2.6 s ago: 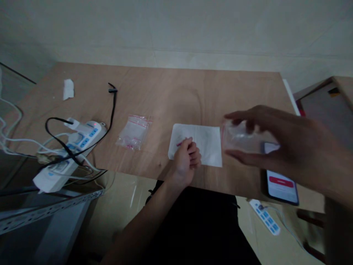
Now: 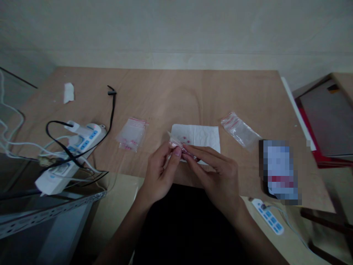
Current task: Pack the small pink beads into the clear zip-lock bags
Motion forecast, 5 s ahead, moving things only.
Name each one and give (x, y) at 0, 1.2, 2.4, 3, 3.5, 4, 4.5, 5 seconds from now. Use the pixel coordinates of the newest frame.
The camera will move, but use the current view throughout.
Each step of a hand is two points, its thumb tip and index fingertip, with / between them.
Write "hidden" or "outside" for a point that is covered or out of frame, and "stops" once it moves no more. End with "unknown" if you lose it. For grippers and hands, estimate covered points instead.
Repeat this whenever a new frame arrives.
clear zip-lock bag: (178, 143) (187, 172) hidden hidden (238, 113) (230, 122) (241, 132) (241, 132)
clear zip-lock bag: (132, 133) (132, 133) (132, 133) (132, 133) (132, 133) (132, 133) (132, 133) (138, 127)
left hand: (180, 150)/(184, 157) (181, 163)/(181, 177) (206, 160)/(214, 160) unknown
right hand: (187, 159)/(180, 148) (181, 209)/(178, 152) unknown

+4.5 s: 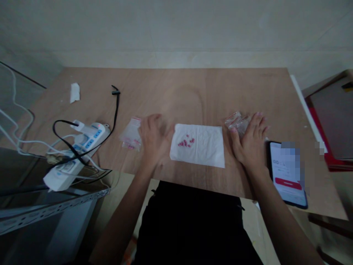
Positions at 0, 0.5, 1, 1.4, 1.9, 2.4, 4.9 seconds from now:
clear zip-lock bag: (132, 133) (141, 127) (151, 135) (171, 138) (171, 141) (181, 147) hidden
left hand: (171, 125)/(160, 117) (151, 131)/(134, 119) (166, 138)/(154, 124) (172, 149)/(163, 141) (179, 144)/(177, 148) (183, 154)/(183, 161) (194, 138)/(199, 143)
right hand: (231, 130)/(255, 113) (232, 130)/(250, 116) (191, 132)/(188, 127) (176, 140)/(172, 140) (182, 153)/(171, 143) (193, 150)/(185, 147) unknown

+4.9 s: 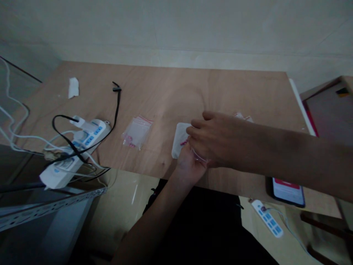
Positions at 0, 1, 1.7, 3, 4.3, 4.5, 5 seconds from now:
clear zip-lock bag: hidden (245, 123) (255, 133) stops
clear zip-lock bag: (138, 132) (138, 132) (143, 125) (184, 142) (187, 139) (184, 142) (186, 145)
left hand: (197, 137)/(203, 142) (207, 133)/(205, 137) (156, 129)/(135, 115) (189, 156)/(182, 145) (196, 150)/(194, 153) (196, 152)/(193, 155) (195, 153)/(193, 161)

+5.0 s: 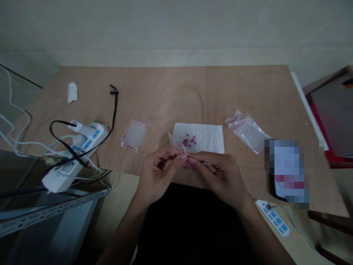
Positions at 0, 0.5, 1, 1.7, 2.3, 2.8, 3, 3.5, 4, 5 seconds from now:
clear zip-lock bag: (178, 147) (186, 164) (193, 169) (194, 160) (195, 149) (235, 124) (238, 124) (247, 129) stops
clear zip-lock bag: (135, 135) (135, 135) (135, 135) (135, 135) (135, 135) (135, 135) (135, 135) (135, 135) (138, 130) (178, 132)
left hand: (189, 154)/(188, 163) (179, 165)/(177, 179) (183, 163)/(182, 177) unknown
right hand: (187, 163)/(176, 157) (198, 162)/(190, 154) (192, 202)/(185, 152) (184, 154)/(186, 165) (199, 157)/(200, 137) (230, 129)/(243, 118) (227, 131)/(249, 117) (235, 131)/(265, 111) (237, 133)/(258, 113) (184, 157)/(172, 149)

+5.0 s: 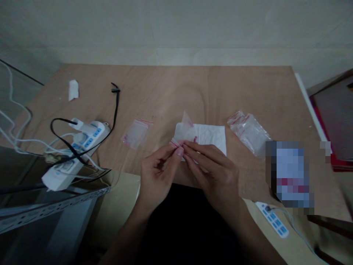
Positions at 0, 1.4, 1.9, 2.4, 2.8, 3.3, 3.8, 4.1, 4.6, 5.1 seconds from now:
clear zip-lock bag: (184, 132) (192, 176) (196, 170) (193, 163) (226, 143) (257, 125) (242, 126) (249, 133) stops
clear zip-lock bag: (137, 133) (137, 133) (137, 133) (137, 133) (137, 133) (137, 133) (137, 133) (145, 128) (141, 133) (138, 142)
left hand: (184, 150)/(188, 147) (188, 163)/(189, 178) (178, 162)/(172, 181) unknown
right hand: (187, 158)/(175, 150) (188, 211)/(183, 154) (189, 189)/(186, 156) (178, 147)/(185, 150) unknown

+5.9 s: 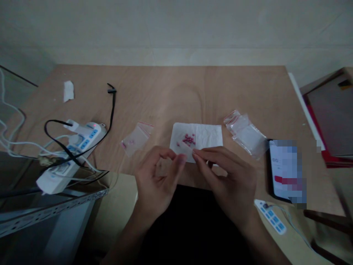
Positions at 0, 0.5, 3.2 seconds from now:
clear zip-lock bag: (185, 150) (178, 143) (206, 147)
left hand: (181, 153)/(178, 156) (190, 151)/(191, 154) (191, 133)/(192, 144)
right hand: (197, 159)/(190, 156) (195, 162)/(183, 155) (203, 119)/(209, 124)

